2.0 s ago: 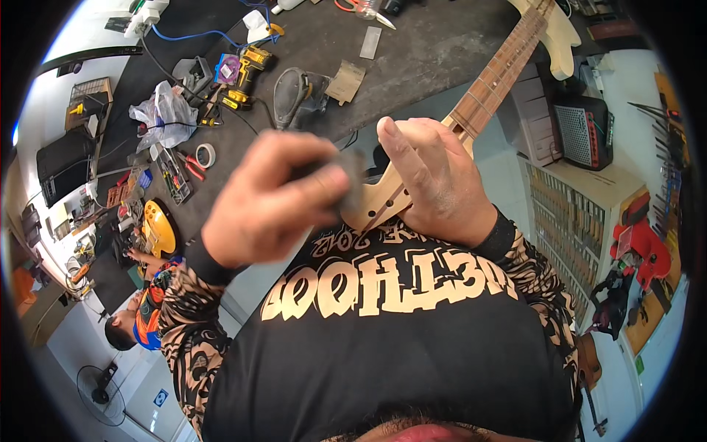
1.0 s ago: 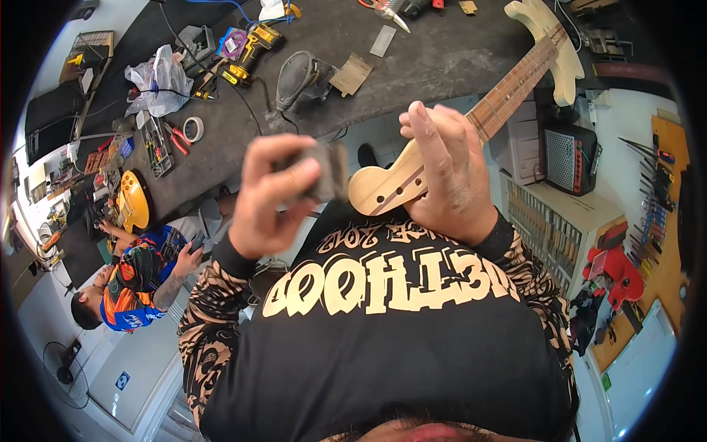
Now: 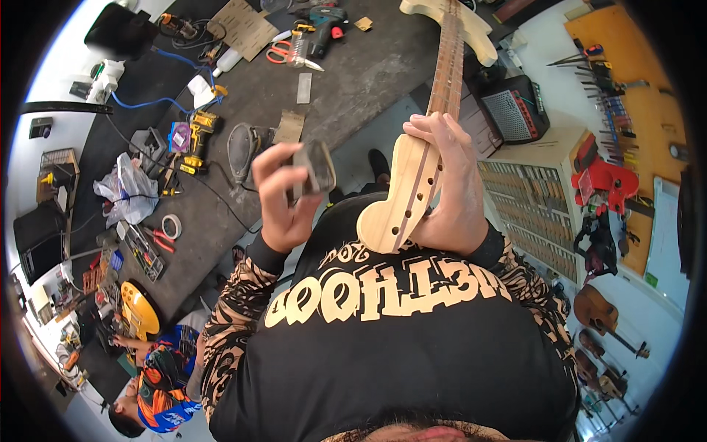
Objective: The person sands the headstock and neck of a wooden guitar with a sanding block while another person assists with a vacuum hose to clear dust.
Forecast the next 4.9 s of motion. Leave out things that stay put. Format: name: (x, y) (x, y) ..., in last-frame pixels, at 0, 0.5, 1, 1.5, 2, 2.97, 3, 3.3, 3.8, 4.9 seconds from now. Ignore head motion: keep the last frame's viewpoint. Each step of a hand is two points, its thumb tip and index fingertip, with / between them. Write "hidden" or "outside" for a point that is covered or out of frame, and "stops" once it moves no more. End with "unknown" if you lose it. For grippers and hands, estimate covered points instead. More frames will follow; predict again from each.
unfinished wooden guitar: (445, 94) (473, 122) (480, 131) (484, 136) (484, 128) (457, 113) (456, 113) (465, 117) (459, 109) (376, 84)
gray sanding block with sandpaper: (314, 169) (417, 167) (421, 200) (432, 210) (427, 211) (411, 186) (413, 201) (421, 183) (385, 214) (254, 227)
left hand: (314, 188)/(300, 167) (405, 193)/(432, 161) (403, 223)/(444, 199) (414, 236)/(449, 217) (410, 246)/(437, 211) (392, 216)/(422, 185) (388, 226)/(423, 201) (404, 212)/(434, 179) (369, 243)/(390, 206) (244, 247)/(241, 212)
right hand: (382, 201)/(427, 113) (414, 212)/(478, 142) (419, 221)/(485, 145) (430, 225)/(491, 147) (431, 210)/(491, 142) (413, 199)/(460, 127) (412, 201)/(462, 127) (414, 205)/(471, 129) (412, 200)/(455, 126) (357, 180)/(322, 163)

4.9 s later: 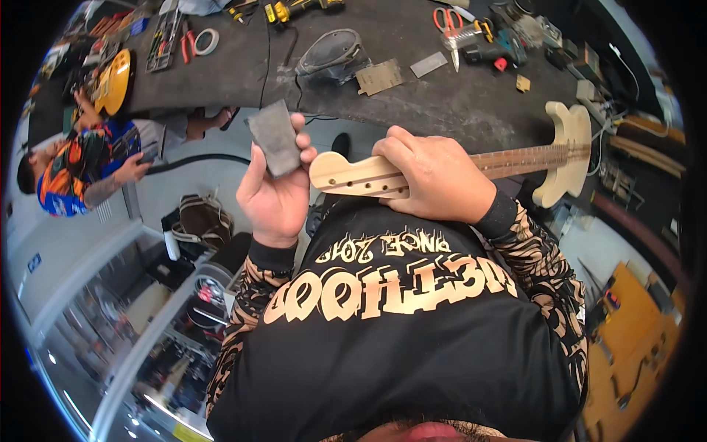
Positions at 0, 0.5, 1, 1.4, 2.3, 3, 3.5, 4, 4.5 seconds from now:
unfinished wooden guitar: (495, 165) (479, 160) (471, 146) (454, 139) (430, 131) (395, 121) (386, 122) (386, 122) (335, 127)
gray sanding block with sandpaper: (275, 138) (284, 111) (290, 92) (289, 100) (239, 142) (248, 133) (323, 180) (343, 177) (311, 158)
left hand: (249, 147)/(278, 113) (269, 110)/(271, 92) (281, 88)/(270, 75) (286, 104)/(264, 86) (240, 142)/(215, 133) (245, 134)/(231, 131) (329, 190)/(311, 176) (357, 189)/(334, 178) (323, 164)/(300, 163)
right hand: (391, 194)/(385, 154) (527, 170)/(521, 176) (520, 164)/(521, 153) (515, 158)/(509, 142) (440, 146)/(439, 131) (442, 136)/(438, 111) (369, 187)/(359, 158) (346, 188)/(342, 168) (336, 138)/(305, 113)

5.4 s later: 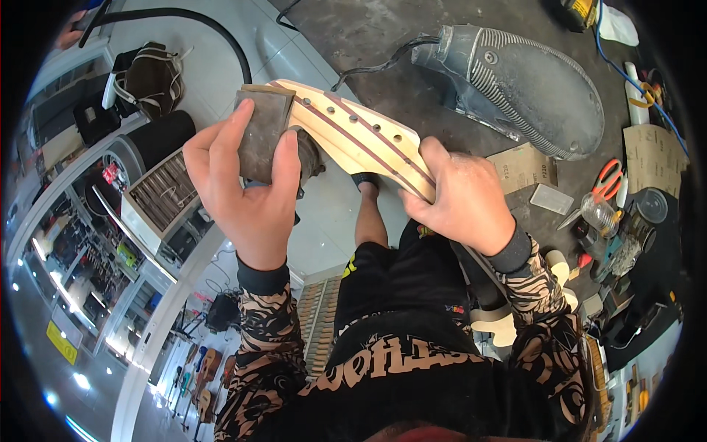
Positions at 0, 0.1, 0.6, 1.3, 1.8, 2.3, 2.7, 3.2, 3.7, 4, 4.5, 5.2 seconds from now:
unfinished wooden guitar: (411, 173) (410, 175) (408, 177) (406, 174) (416, 181) (411, 174) (427, 180) (417, 169) (294, 105) (289, 106) (413, 169) (427, 162)
gray sanding block with sandpaper: (263, 133) (267, 128) (296, 121) (295, 106) (401, 137) (329, 110) (389, 125) (286, 103) (406, 129) (409, 135) (287, 93) (273, 141)
left hand: (282, 137)/(253, 105) (290, 132)/(259, 97) (310, 130)/(291, 94) (314, 111)/(306, 76) (384, 139)/(393, 104) (335, 122)/(329, 83) (393, 154)/(402, 115) (319, 115)/(296, 77) (397, 140)/(399, 108) (400, 139)/(404, 110) (322, 110)/(304, 66) (305, 158)/(254, 121)
right hand: (409, 194)/(425, 161) (407, 190)/(423, 162) (398, 189)/(417, 164) (398, 186)/(415, 162) (399, 186)/(416, 163) (402, 188)/(415, 159) (402, 187)/(420, 162) (403, 190)/(423, 163) (401, 186)/(416, 157) (400, 184)/(416, 156) (402, 189)/(419, 162) (413, 176)/(427, 118)

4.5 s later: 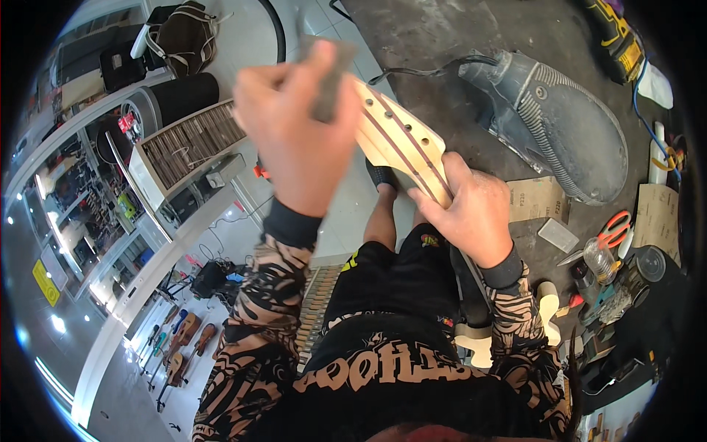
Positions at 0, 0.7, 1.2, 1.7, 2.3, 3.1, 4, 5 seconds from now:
unfinished wooden guitar: (431, 177) (446, 173) (421, 136) (468, 215) (468, 215) (429, 172) (434, 175) (435, 181)
gray sanding block with sandpaper: (328, 77) (308, 122) (305, 129) (347, 179) (377, 210) (321, 78) (368, 102) (416, 129)
left hand: (358, 101)/(352, 55) (336, 145)/(292, 98) (266, 136)/(286, 110) (322, 196)/(326, 141) (371, 237)/(364, 205) (337, 85)/(316, 59) (379, 107)/(365, 83) (417, 133)/(415, 101)
right hand: (419, 194)/(440, 172) (432, 184)/(458, 131) (410, 154)/(402, 81) (368, 220)/(383, 161) (381, 235)/(391, 174) (425, 184)/(443, 165) (428, 182)/(446, 162) (419, 186)/(439, 165)

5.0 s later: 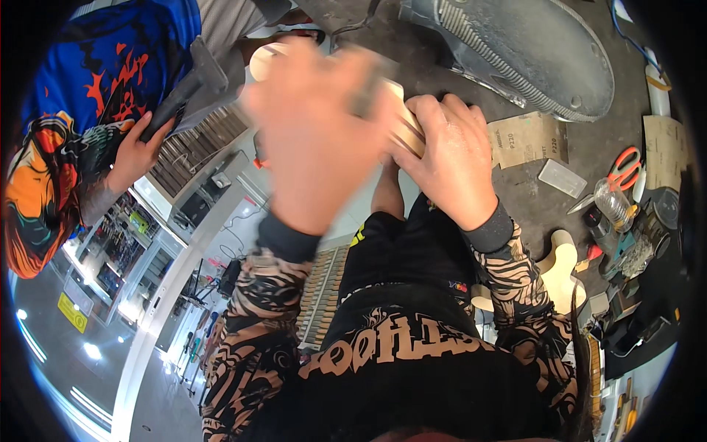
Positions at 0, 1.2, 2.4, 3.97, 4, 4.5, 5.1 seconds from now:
unfinished wooden guitar: (411, 135) (413, 128) (365, 77) (363, 79) stops
gray sanding block with sandpaper: (370, 83) (269, 57) (292, 72) (252, 23) (250, 38) (245, 34) (277, 69)
left hand: (372, 87)/(362, 55) (292, 63)/(266, 42) (322, 85)/(254, 65) (274, 51)/(250, 27) (270, 51)/(247, 29) (254, 47)/(247, 31) (275, 89)/(258, 69)
right hand: (398, 144)/(412, 117) (404, 145)/(418, 114) (361, 102)/(354, 25) (361, 92)/(353, 35) (361, 92)/(353, 35) (362, 94)/(355, 37) (357, 94)/(356, 41)

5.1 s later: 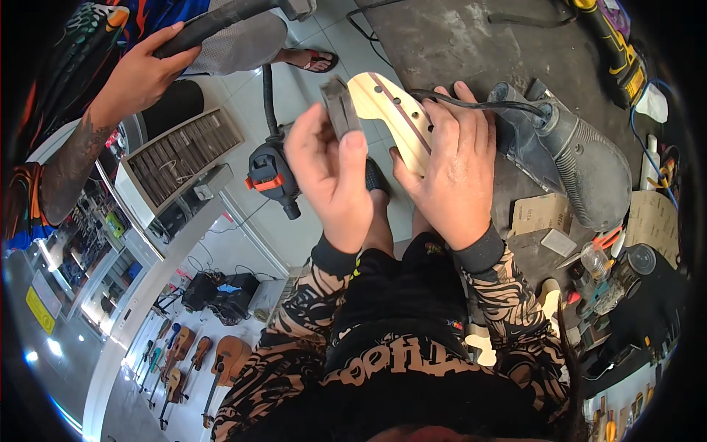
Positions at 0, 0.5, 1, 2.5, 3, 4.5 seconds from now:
unfinished wooden guitar: (414, 138) (414, 137) (409, 134) (444, 161) (476, 233) (435, 144)
gray sanding block with sandpaper: (341, 110) (337, 87) (340, 91) (332, 185) (377, 221) (405, 157)
left hand: (339, 134)/(316, 102) (347, 109)/(323, 82) (346, 109)/(332, 75) (306, 206)/(313, 159) (366, 248)/(363, 203) (415, 178)/(403, 153)
right hand: (405, 151)/(428, 103) (405, 153)/(428, 101) (406, 150)/(427, 101) (445, 167)/(457, 124) (382, 252)/(398, 211) (446, 168)/(447, 115)

